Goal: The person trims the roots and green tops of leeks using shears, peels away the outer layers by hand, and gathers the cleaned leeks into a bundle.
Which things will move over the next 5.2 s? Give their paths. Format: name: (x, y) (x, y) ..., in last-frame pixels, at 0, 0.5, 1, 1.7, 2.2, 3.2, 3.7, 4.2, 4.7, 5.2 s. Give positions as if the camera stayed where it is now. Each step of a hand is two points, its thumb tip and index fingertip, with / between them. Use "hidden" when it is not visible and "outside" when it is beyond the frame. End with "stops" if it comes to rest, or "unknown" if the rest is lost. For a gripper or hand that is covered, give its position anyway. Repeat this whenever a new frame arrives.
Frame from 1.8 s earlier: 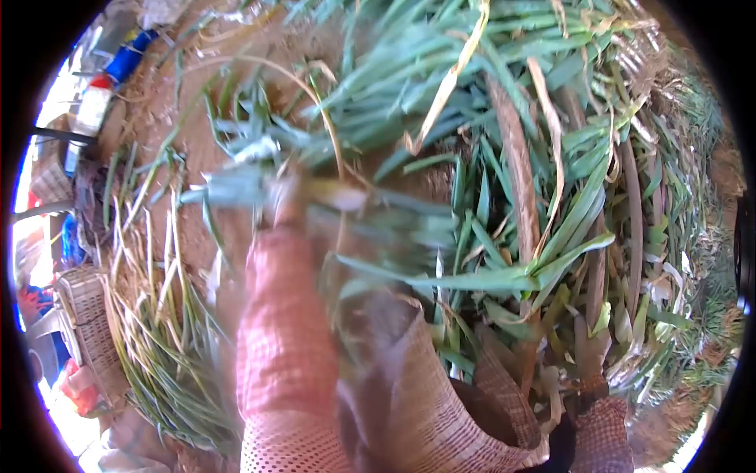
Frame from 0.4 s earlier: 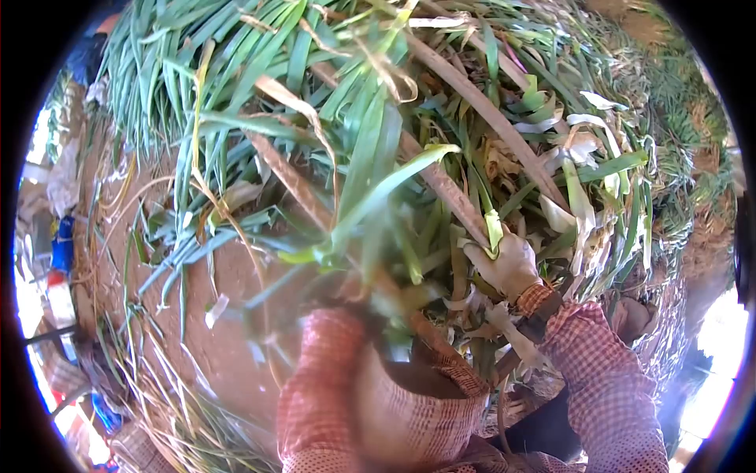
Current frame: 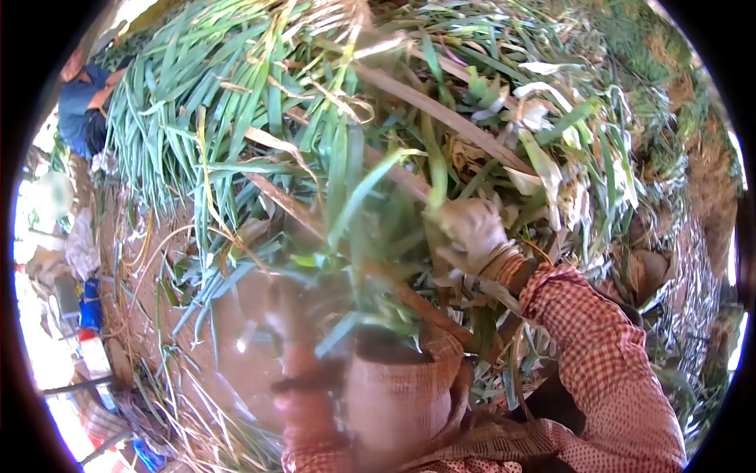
handful of loose leek leaves: hidden hidden hidden (422, 261) (583, 122) hidden hidden hidden hidden hidden
left hand: (293, 278)/(291, 272) (406, 219)/(377, 218) (392, 214)/(380, 214) (397, 249)/(399, 243) (488, 109)/(461, 63) (503, 278)/(485, 253) (366, 195)/(330, 147) (281, 129)/(236, 100) (267, 138)/(258, 116) (180, 111)/(141, 103)
right hand: (444, 253)/(438, 220) (409, 241)/(413, 234) (392, 229)/(398, 225) (459, 283)/(466, 277) (633, 295)/(620, 216) (531, 281)/(530, 238) (420, 215)/(429, 179) (414, 207)/(429, 192) (417, 217)/(428, 198) (407, 213)/(422, 192)

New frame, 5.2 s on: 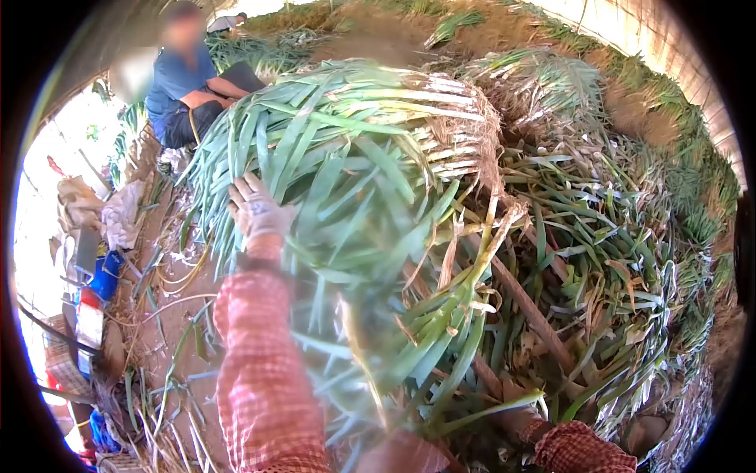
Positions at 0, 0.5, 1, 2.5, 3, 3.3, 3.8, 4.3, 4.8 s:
large bunch of untrimmed leeks: (343, 166) (351, 161) (359, 181) (370, 214) (405, 226) (430, 255) (418, 229) (434, 263) (459, 269)
left hand: (290, 208)/(248, 172) (276, 195)/(273, 181) (325, 270)/(314, 256) (327, 251)/(298, 221) (394, 413)/(380, 382) (434, 264)/(396, 208) (435, 197)/(389, 160) (480, 289)/(474, 260) (502, 395)/(507, 373)
right hand: (481, 406)/(498, 389) (478, 406)/(498, 393) (484, 399)/(496, 389) (482, 403)/(493, 388) (489, 406)/(485, 389) (483, 401)/(488, 391) (489, 399)/(490, 386) (496, 396)/(492, 387) (633, 361)/(629, 360)

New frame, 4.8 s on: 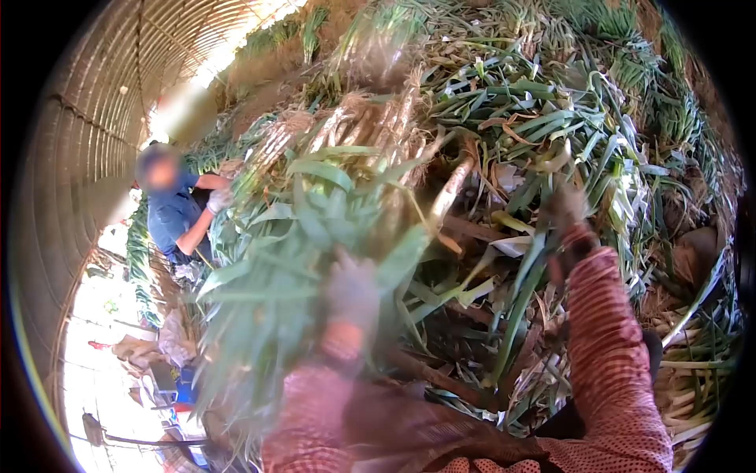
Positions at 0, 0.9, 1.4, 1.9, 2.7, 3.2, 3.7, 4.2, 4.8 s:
large bunch of untrimmed leeks: (319, 225) (346, 225) (363, 239) (379, 282) (377, 271) stops
long-handled trimming tool: hidden hidden hidden hidden (586, 431) (619, 435) (603, 455) (500, 460) (575, 416)
left hand: (372, 285)/(360, 267) (371, 201)/(341, 187) (487, 303)/(461, 281) (349, 337)/(332, 323) (466, 412)/(463, 407) (626, 372)/(636, 391) (585, 472)/(581, 462) outside/(506, 466) (534, 389)/(535, 382)
right hand: (553, 187)/(555, 189) (418, 248)/(418, 252) (504, 314)/(510, 298) (528, 436)/(538, 410) (577, 380)/(569, 371) outside (681, 419)/(710, 372) (683, 342)/(702, 318) (557, 394)/(564, 354)

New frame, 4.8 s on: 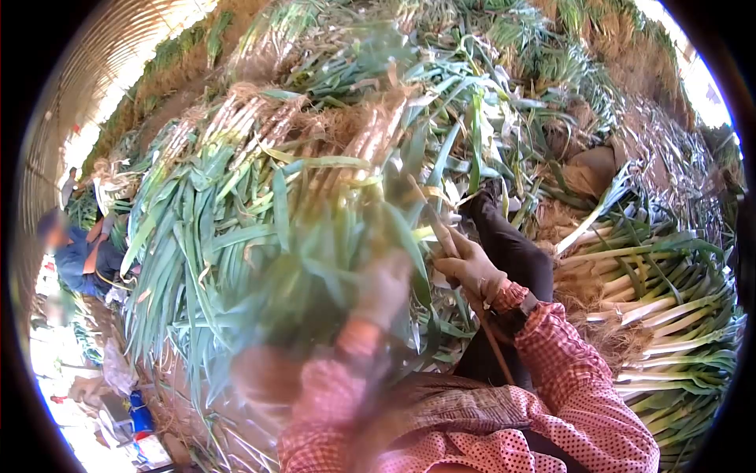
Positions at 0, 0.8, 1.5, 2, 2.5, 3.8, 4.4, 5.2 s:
long-handled trimming tool: (470, 290) (476, 303) (459, 311) (476, 292) (465, 286) (435, 308) (415, 275) (429, 317)
thick leek with loose outer skin: hidden (389, 228) (386, 214) (386, 200) (383, 203) (443, 212) stops
left hand: (409, 264)/(410, 259) (384, 240)/(386, 228) (309, 145)/(305, 137) (407, 229)/(395, 219) (377, 246)/(386, 241) (349, 227)/(333, 220) (362, 253)/(351, 245) (298, 229)/(288, 216)
right hand: (435, 264)/(434, 233) (458, 284)/(458, 234) (424, 267)/(421, 225) (443, 251)/(444, 205) (435, 248)/(435, 203) (399, 270)/(394, 221) (383, 235)/(386, 195) (401, 284)/(399, 236)

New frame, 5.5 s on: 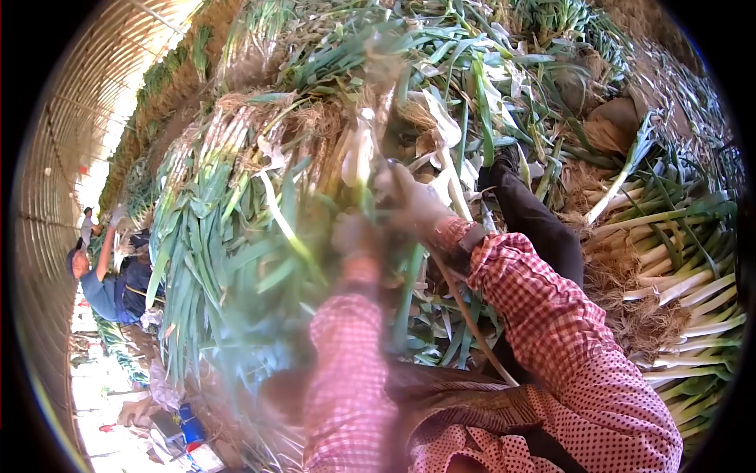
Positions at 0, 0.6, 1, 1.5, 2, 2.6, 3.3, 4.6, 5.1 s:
long-handled trimming tool: (439, 266) (476, 317) (438, 260) (459, 311) (482, 333) (446, 269) (448, 283) (428, 281) (412, 248)
white-stemmed leek: (364, 166) (363, 182) (356, 187) (364, 182) (385, 193) (382, 166) (394, 171) stops
slender curved leek: (281, 222) (281, 222) (281, 222) (281, 222) (281, 222) (281, 222) (281, 222) (276, 209) (308, 176)
left hand: (374, 226)/(353, 214) (344, 180)/(342, 190) (317, 125)/(328, 134) (377, 238)/(358, 228) (405, 253)/(381, 241) (367, 201)/(355, 192) (375, 212)/(361, 203) (320, 220)/(317, 222) (278, 124)/(270, 134)
right hand: (396, 215)/(402, 170) (443, 297)/(427, 243) (393, 217)/(388, 174) (425, 285)/(414, 227) (442, 296)/(436, 236) (407, 236)/(405, 191) (413, 253)/(410, 202) (384, 255)/(372, 213) (377, 213)/(378, 176)

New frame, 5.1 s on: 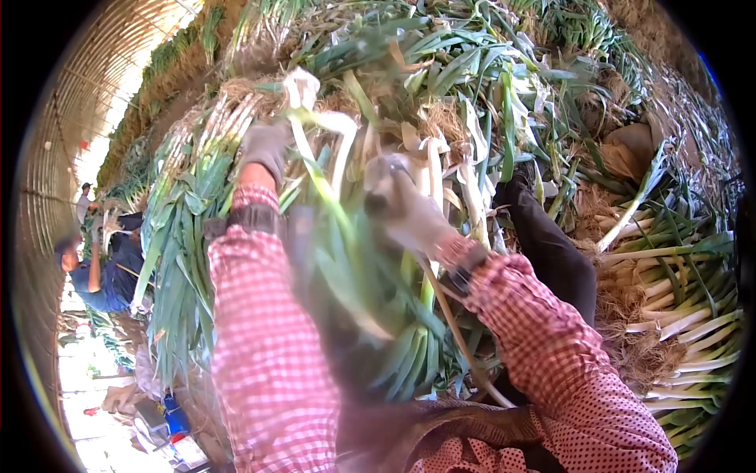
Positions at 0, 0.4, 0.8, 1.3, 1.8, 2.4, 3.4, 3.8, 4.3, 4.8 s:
long-handled trimming tool: (428, 270) (438, 296) (483, 305) (446, 268) (482, 336) (438, 290) (437, 346) (418, 327) (472, 346) (403, 298)
left hand: (289, 118)/(278, 128) (336, 176)/(316, 167) (402, 246)/(395, 225) (375, 233)/(351, 223) (374, 259)/(353, 248) (358, 265)/(335, 255) (300, 272)/(293, 276) (318, 271)/(302, 251) (333, 121)/(333, 107) (319, 257)/(311, 256)
right hand: (393, 229)/(396, 187) (400, 250)/(396, 199) (437, 282)/(423, 223) (399, 226)/(401, 186) (440, 303)/(428, 241) (392, 237)/(396, 199) (383, 323)/(361, 273) (373, 309)/(358, 259) (431, 316)/(419, 252) (362, 264)/(359, 226)

